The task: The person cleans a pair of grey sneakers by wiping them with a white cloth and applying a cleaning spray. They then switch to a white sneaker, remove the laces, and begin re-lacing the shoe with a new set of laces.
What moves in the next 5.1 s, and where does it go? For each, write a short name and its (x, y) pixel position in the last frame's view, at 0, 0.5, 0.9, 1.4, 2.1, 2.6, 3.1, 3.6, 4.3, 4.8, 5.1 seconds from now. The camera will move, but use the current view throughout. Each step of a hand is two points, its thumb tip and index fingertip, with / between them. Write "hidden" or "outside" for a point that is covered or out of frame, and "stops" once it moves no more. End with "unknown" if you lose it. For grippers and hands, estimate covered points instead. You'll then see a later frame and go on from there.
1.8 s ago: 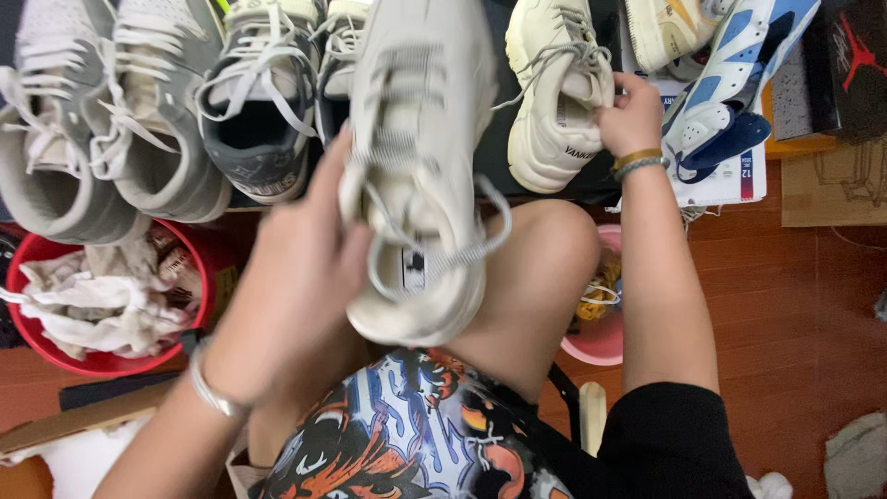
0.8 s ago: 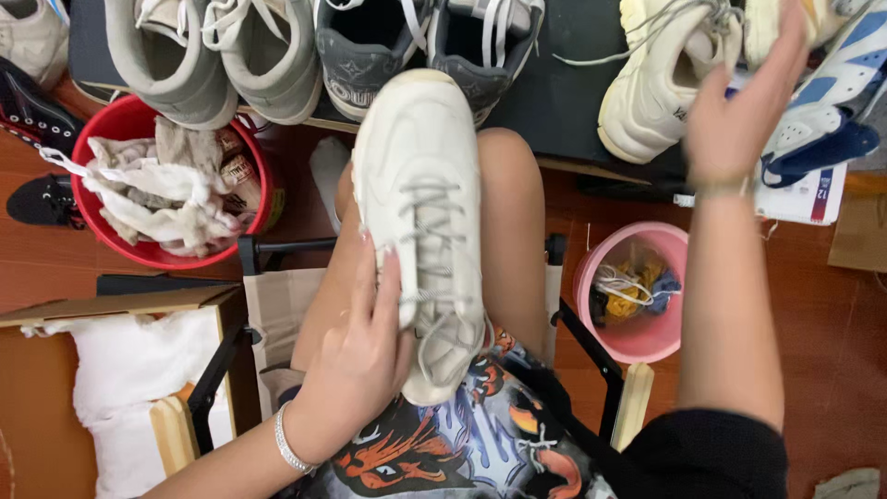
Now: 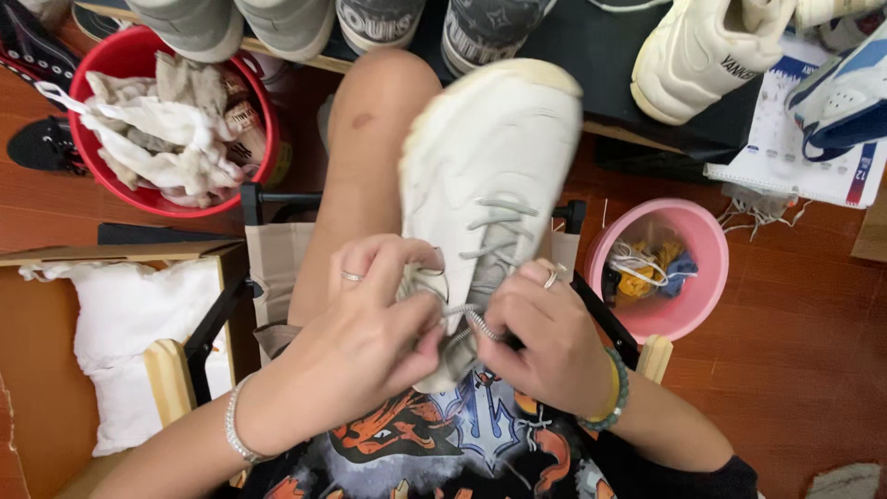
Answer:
white sneaker with NY logo: (474, 222) (495, 205) (501, 192) (475, 220) (475, 220) (475, 220) (475, 220) (453, 221) (453, 221) (449, 210) (442, 203)
grey striped shoelace: (485, 270) (496, 242) (492, 223) (471, 282) (452, 270) (425, 271) (427, 273) (419, 280) (463, 242) (457, 233) (454, 230)
left hand: (438, 335)/(430, 301) (442, 294)/(442, 262) (419, 286)/(455, 229) (401, 291)/(425, 229) (367, 232)/(355, 210) (285, 213)/(297, 232) (319, 223)/(319, 260) (223, 225)/(211, 220) (402, 328)/(408, 259) (413, 304)/(400, 259) (407, 295)/(389, 271)
right hand: (483, 321)/(502, 322) (494, 321)/(500, 308) (511, 303)/(504, 271) (519, 325)/(544, 268) (539, 276)/(547, 242) (552, 282)/(542, 268) (592, 245)/(594, 219) (445, 300)/(431, 243) (450, 306)/(461, 301) (481, 293)/(489, 290) (508, 255)/(500, 260)

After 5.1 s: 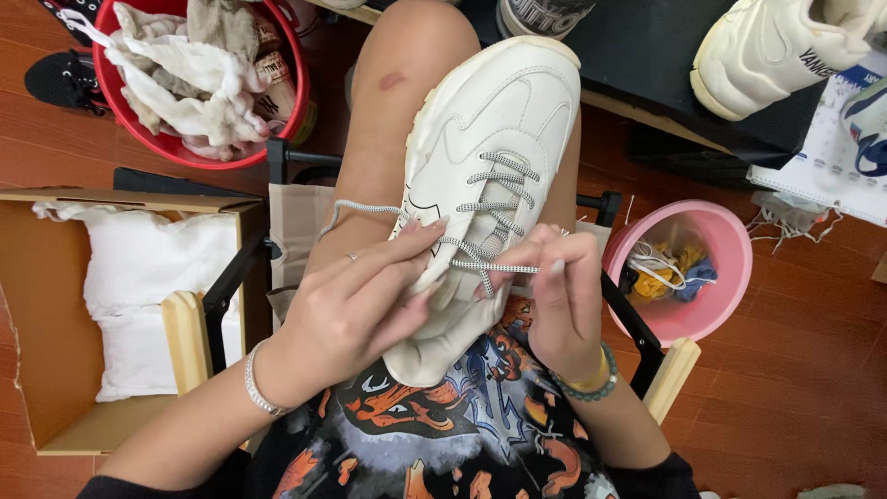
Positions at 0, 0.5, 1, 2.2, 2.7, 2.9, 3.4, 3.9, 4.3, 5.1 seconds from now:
white sneaker with NY logo: (478, 205) (494, 214) (500, 205) (493, 201) (482, 201) (478, 197) (479, 198) (478, 200) (470, 201) (489, 186)
grey striped shoelace: (488, 236) (497, 246) (501, 240) (502, 220) (491, 233) (494, 226) (535, 248) (552, 237) (524, 238) (524, 214)
left hand: (430, 296)/(414, 270) (446, 322)/(435, 275) (428, 272)/(434, 248) (433, 286)/(435, 249) (424, 299)/(420, 270) (435, 303)/(429, 283) (431, 309)/(436, 293) (429, 322)/(441, 296) (440, 305)/(452, 274) (478, 242)/(506, 180)
right hand: (543, 269)/(532, 272) (473, 317)/(498, 282) (484, 310)/(510, 277) (472, 281)/(489, 262) (503, 257)/(514, 255) (507, 238)/(520, 233) (754, 184)/(730, 166) (792, 87)/(750, 104) (731, 162)/(737, 130) (487, 296)/(529, 251)

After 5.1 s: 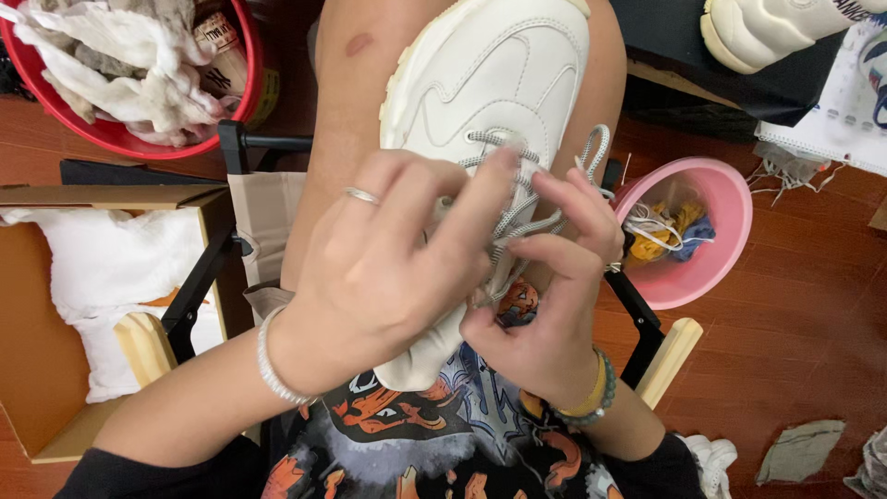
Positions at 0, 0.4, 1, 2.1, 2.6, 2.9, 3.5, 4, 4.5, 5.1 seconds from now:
white sneaker with NY logo: (478, 166) (478, 196) (487, 191) (464, 178) (478, 164) stops
grey striped shoelace: (520, 201) (498, 197) (475, 217) (462, 192) (489, 170) (485, 157) (486, 152) (480, 134) (489, 139) (455, 143)
left hand: (465, 233)/(499, 162) (400, 75)/outside outside/(263, 47) (451, 275)/(467, 142) (462, 244)/(468, 139) (440, 181)/(451, 136) (454, 142)/(452, 89) (451, 116)/(446, 24) (476, 103)/(471, 38) (301, 2)/(342, 109)
right hand: (478, 287)/(524, 240) (480, 283)/(528, 242) (476, 286)/(530, 237) (467, 208)/(480, 193) (511, 148)/(539, 142) (480, 187)/(516, 133) (483, 222)/(500, 123) (480, 220)/(504, 119) (487, 227)/(516, 127) (496, 229)/(526, 125)

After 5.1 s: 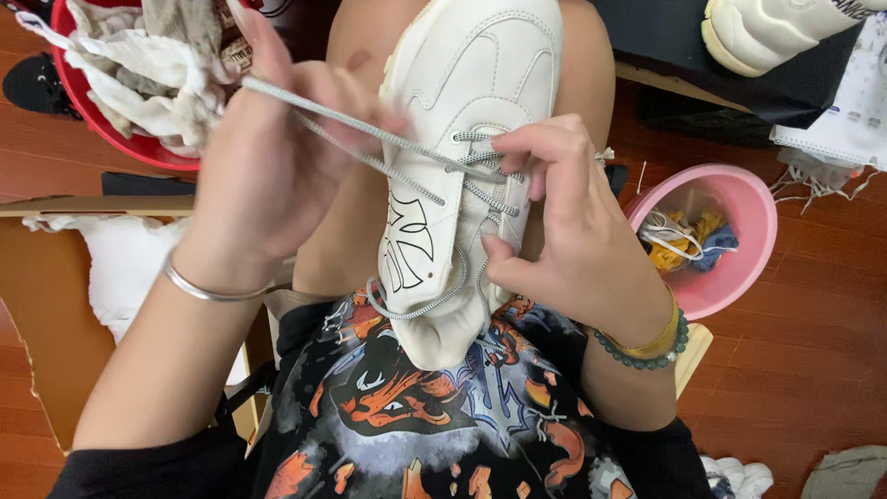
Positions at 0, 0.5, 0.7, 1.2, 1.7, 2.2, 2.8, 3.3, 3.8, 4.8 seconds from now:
white sneaker with NY logo: (460, 180) (462, 179) (464, 179) (462, 179) (460, 186) (456, 181) (462, 190) (464, 188) (467, 185) (477, 192)
grey striped shoelace: (437, 164) (432, 174) (434, 165) (435, 216) (456, 227) (457, 214) (453, 230) (476, 190) (499, 180) (507, 214)
left hand: (280, 47)/(329, 138) (201, 68)/(218, 168) (184, 87)/(206, 165) (189, 164)/(234, 180) (392, 208)/(377, 176) (375, 178)/(370, 181) (335, 177)/(329, 183) (388, 283)/(440, 220) (481, 272)/(503, 162) (450, 247)/(507, 176)
right hand: (488, 241)/(506, 142) (489, 243)/(510, 145) (491, 241)/(509, 144) (490, 240)/(511, 141) (485, 238)/(504, 140) (490, 235)/(501, 145) (496, 241)/(503, 161) (485, 220)/(508, 203) (507, 231)/(532, 220) (517, 245)/(543, 235)

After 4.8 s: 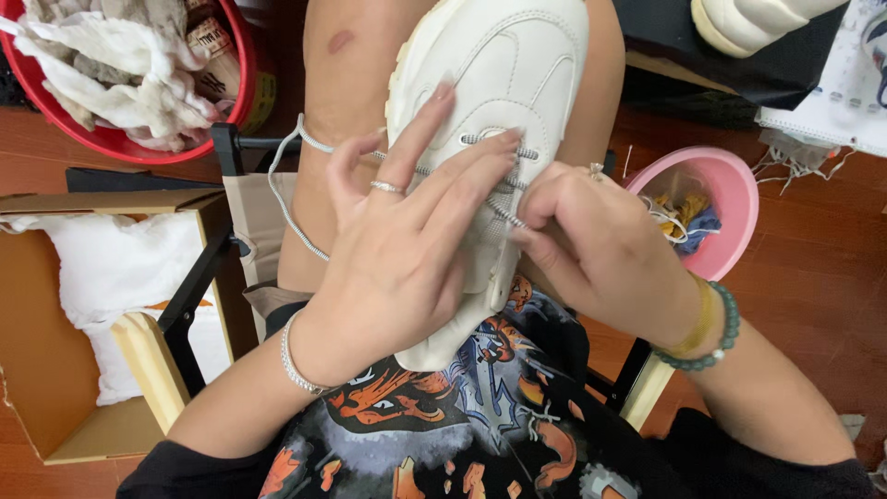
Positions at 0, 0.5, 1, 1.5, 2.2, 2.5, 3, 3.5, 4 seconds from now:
white sneaker with NY logo: (474, 177) (465, 174) (461, 172) (437, 170) (437, 166) (438, 167) (433, 168) (439, 165) (444, 169)
grey striped shoelace: (504, 201) (528, 207) (523, 218) (512, 185) (499, 180) (498, 214) (493, 158) (508, 165) (481, 162)
left hand: (446, 236)/(506, 160) (515, 245)/(536, 166) (502, 244)/(517, 165) (490, 242)/(501, 153) (430, 232)/(467, 128) (419, 229)/(458, 124) (433, 229)/(450, 101) (430, 221)/(430, 88) (434, 222)/(443, 93)
right hand: (515, 233)/(542, 222) (537, 218)/(562, 213) (521, 244)/(540, 245) (552, 220)/(572, 215) (595, 238)/(603, 248) (639, 247)/(629, 285) (522, 210)/(550, 173) (675, 167)/(678, 196) (499, 208)/(519, 201)

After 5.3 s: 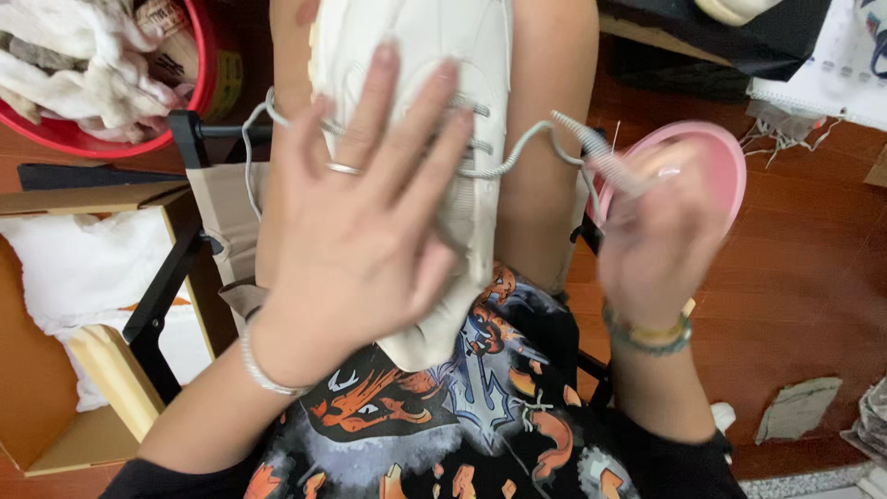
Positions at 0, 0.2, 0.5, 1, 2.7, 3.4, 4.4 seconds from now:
white sneaker with NY logo: (419, 169) (429, 175) (432, 186) (429, 192) (430, 187) (413, 258) (409, 168)
grey striped shoelace: (506, 166) (494, 175) (452, 163) (451, 183) (443, 175) (367, 238) (368, 127)
left hand: (426, 228)/(458, 111) (426, 206)/(448, 108) (402, 191)/(400, 143) (418, 203)/(409, 167) (311, 24)/(273, 54) (400, 108)/(351, 194) (223, 106)/(193, 99)
right hand: (638, 182)/(620, 196) (582, 215)/(583, 219) (486, 202)/(505, 161) (495, 246)/(490, 230) (489, 247)/(489, 238) (446, 202)/(474, 125) (453, 118)/(459, 108)

